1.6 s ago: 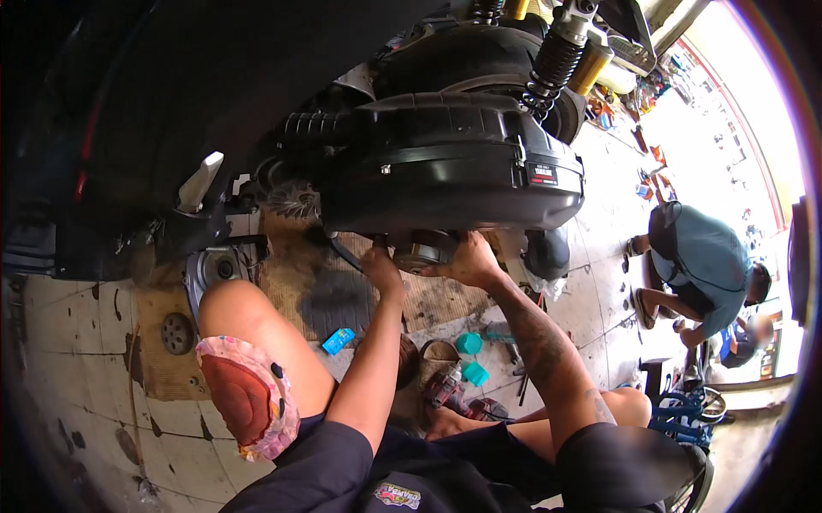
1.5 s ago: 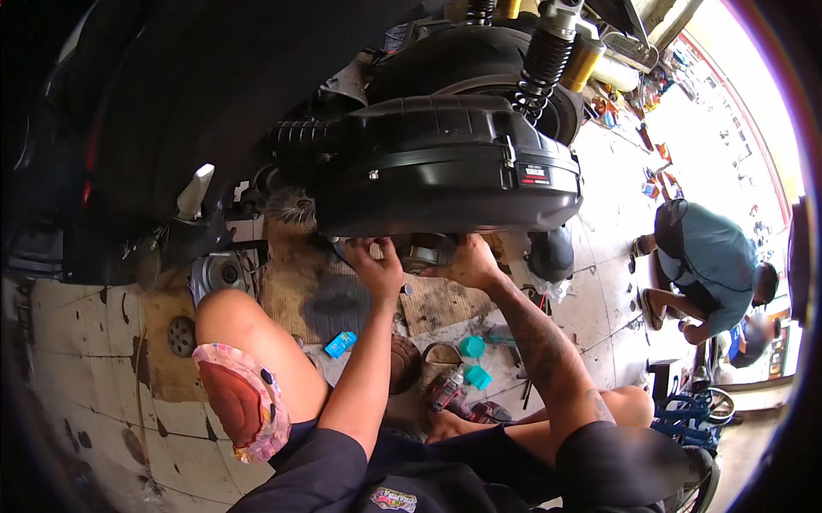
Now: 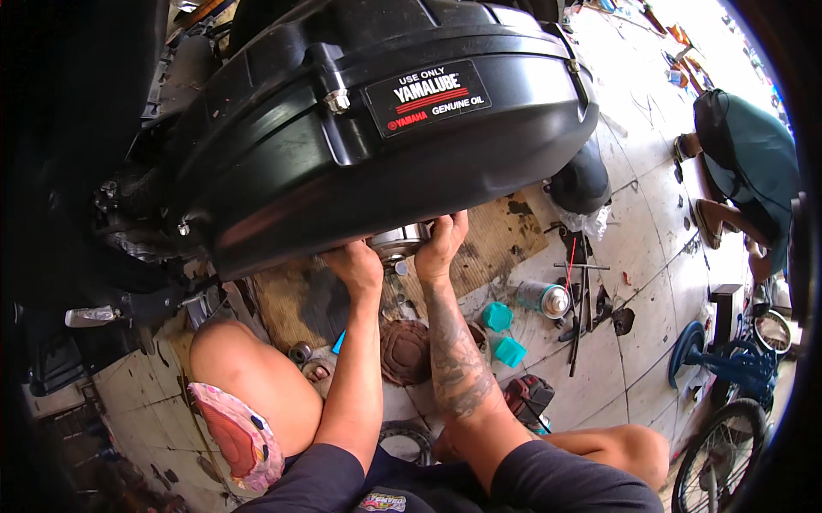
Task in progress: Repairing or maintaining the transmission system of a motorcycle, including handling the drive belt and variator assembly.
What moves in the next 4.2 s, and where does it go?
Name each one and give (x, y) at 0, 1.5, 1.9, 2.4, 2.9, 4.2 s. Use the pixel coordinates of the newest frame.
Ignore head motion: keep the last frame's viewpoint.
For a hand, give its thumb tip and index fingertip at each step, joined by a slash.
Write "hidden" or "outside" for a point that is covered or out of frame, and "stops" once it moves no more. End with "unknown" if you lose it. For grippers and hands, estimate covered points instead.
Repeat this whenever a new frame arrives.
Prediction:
metal clutch pulley assembly: (398, 242) (401, 235) (406, 240) (407, 237) (414, 237) (428, 253)
left hand: (346, 215)/(340, 202) (370, 205)/(364, 198) (369, 217)/(365, 204) (372, 203)/(365, 198) (369, 213)/(375, 204) (396, 235)/(395, 250)
right hand: (440, 203)/(439, 205) (427, 205)/(430, 201) (447, 208)/(449, 207) (432, 212)/(436, 190) (459, 211)/(460, 202) (472, 248)/(440, 237)

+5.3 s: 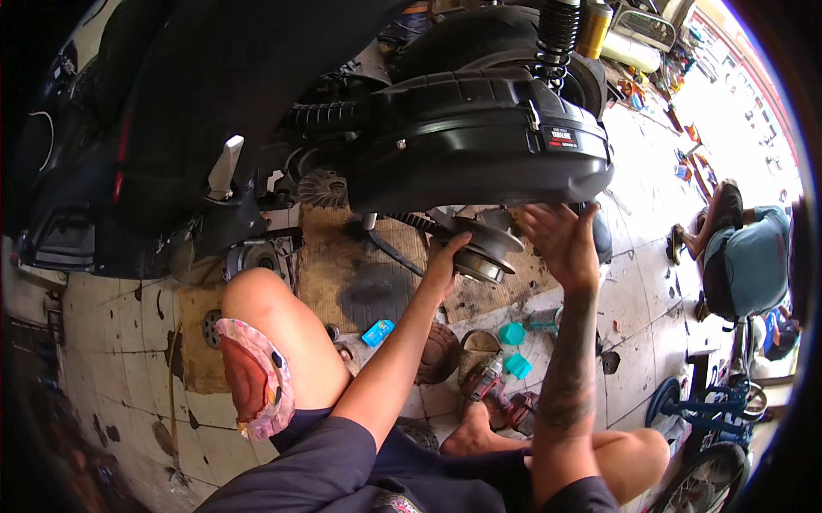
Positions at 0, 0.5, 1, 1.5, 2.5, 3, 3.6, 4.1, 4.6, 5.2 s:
metal clutch pulley assembly: (483, 250) (483, 253) (487, 236) (481, 235) (499, 215) (496, 212) (497, 213) (496, 201) (496, 210) (504, 204)
black toothed drive belt: (416, 222) (401, 215) (424, 206) (414, 209) hidden hidden (440, 200) (427, 201) hidden hidden
left hand: (467, 233)/(462, 224) (462, 236)/(467, 229) (450, 223)/(464, 211) (443, 231)/(454, 213) (461, 184)/(473, 173) (457, 174)/(473, 166) (471, 187)/(494, 176) (460, 179)/(481, 170) (454, 186)/(486, 172) (443, 204)/(446, 195)
right hand: (583, 205)/(543, 196) (555, 145)/(538, 173) (557, 187)/(560, 186) (565, 202)/(562, 193) (534, 243)/(543, 196) (533, 222)/(538, 191) (530, 211)/(542, 202) (529, 200)/(551, 172) (520, 207)/(539, 204) (485, 198)/(519, 204)

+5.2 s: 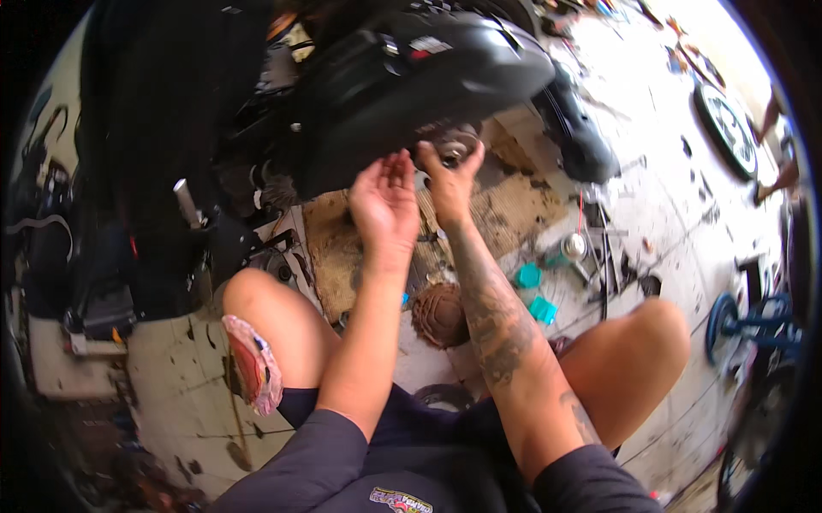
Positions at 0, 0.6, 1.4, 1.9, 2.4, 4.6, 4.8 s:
metal clutch pulley assembly: (452, 145) (456, 137) (457, 125) (450, 116) (445, 117) (445, 122) (437, 127)
left hand: (375, 164)/(380, 155) (366, 163)/(344, 137) (356, 159)/(334, 136) (346, 154)/(337, 122) (350, 159)/(339, 125) (368, 168)/(340, 130) (369, 177)/(347, 137)
right hand: (423, 144)/(475, 140) (407, 138)/(480, 141) (415, 120)/(463, 130) (411, 108)/(448, 126) (427, 108)/(446, 122) (438, 100)/(447, 125) (482, 115)/(434, 118)

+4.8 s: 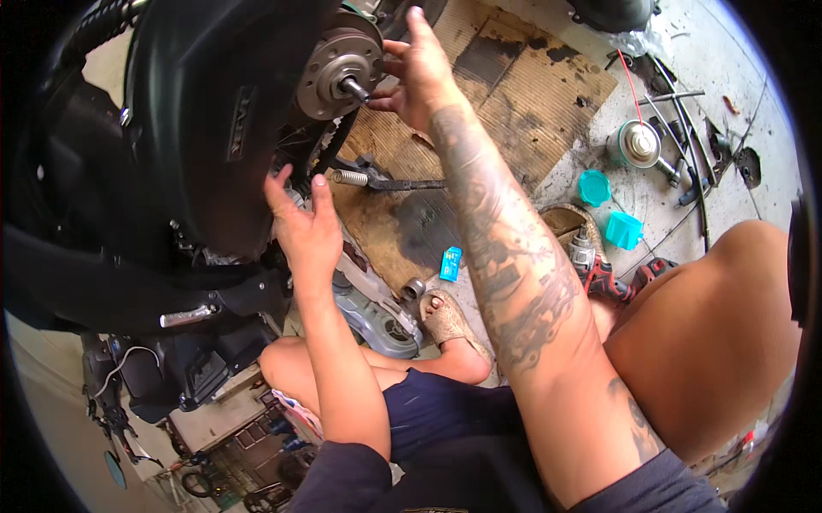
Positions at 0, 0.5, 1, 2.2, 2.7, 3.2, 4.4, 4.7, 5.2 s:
pink and red rag: (298, 416) (309, 401) (314, 322) (449, 75) (436, 98) (495, 205) (356, 268) (334, 279) (358, 301)
round metal clutch bell: hidden hidden hidden (355, 329) (352, 343) (295, 426) (265, 317) (262, 325) (258, 314)
left hand: (321, 178)/(266, 156) (316, 404)/(313, 409) (326, 393)/(312, 361) (360, 322)/(346, 326) (351, 337)/(346, 336) (304, 442)/(294, 416) (274, 314)/(236, 317) (266, 315)/(224, 307) (256, 309)/(218, 307)
right hand: (417, 8)/(372, 45) (415, 126)/(406, 136) (314, 251)/(312, 251) (411, 45)/(420, 48) (390, 93)/(407, 79) (448, 214)/(461, 183) (342, 283)/(339, 282) (323, 273)/(330, 262) (344, 311)/(349, 298)

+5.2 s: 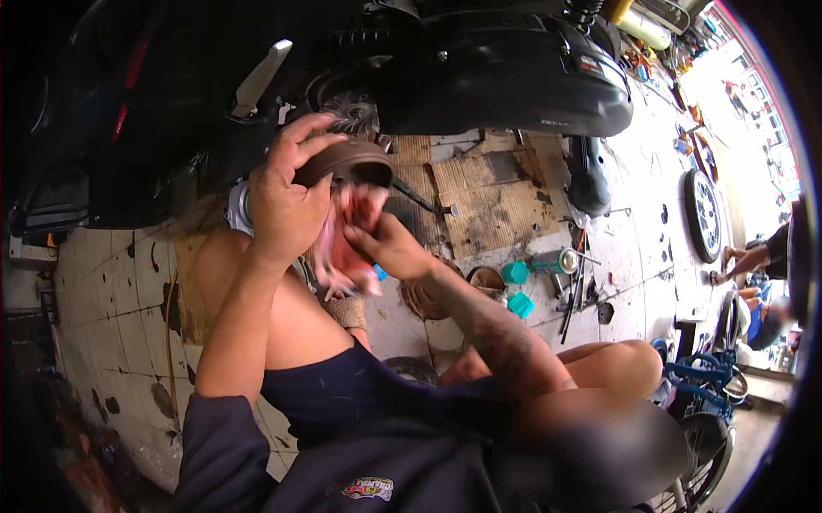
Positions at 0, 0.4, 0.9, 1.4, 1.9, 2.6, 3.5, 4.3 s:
pink and red rag: (349, 237) (423, 331) stops
round metal clutch bell: (344, 167) (388, 246) (457, 202) (518, 149) (517, 142) (521, 119) hidden hidden
left hand: (324, 161)/(315, 115) (358, 226)/(404, 163) (415, 192)/(390, 145) (418, 110)/(427, 117) (483, 108)/(492, 125) (483, 67)/(534, 107) (449, 296)/(467, 222) (237, 322)/(229, 318)
right hand: (347, 236)/(344, 229) (388, 217)/(357, 250) (505, 185)/(444, 166) (562, 157)/(524, 133) (543, 139)/(517, 123) (492, 120)/(550, 119) (504, 129)/(528, 114) (423, 214)/(425, 208)

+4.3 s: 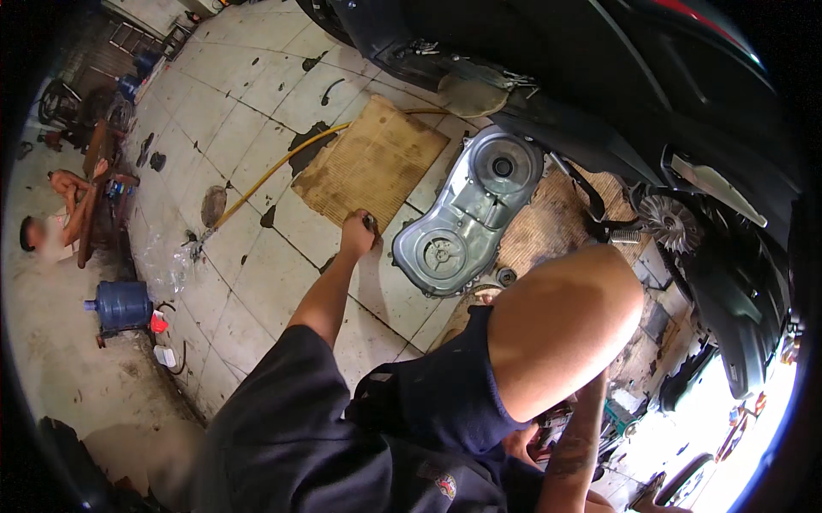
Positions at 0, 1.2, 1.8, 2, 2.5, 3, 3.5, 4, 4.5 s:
small metal washer: (369, 222) (687, 352) (699, 339) (701, 342) hidden hidden hidden hidden hidden
small metal nut: hidden hidden (623, 190) (649, 352) (652, 322) (692, 327) (694, 336) (690, 336) (686, 328)
left hand: (373, 222)/(368, 212) (371, 198)/(369, 192) (601, 187)/(617, 157) (647, 360)/(667, 361) (654, 340)/(670, 330) (678, 321)/(679, 306) (687, 292)/(685, 298) (689, 292)/(687, 303) (684, 286)/(680, 301)
right hand: (606, 315)/(605, 308) (680, 355)/(691, 352) (696, 338)/(699, 342) (701, 335)/(703, 342) (667, 337)/(656, 337) (689, 344)/(692, 343) (696, 346)/(696, 349) (683, 333)/(678, 342) (678, 330)/(678, 337)

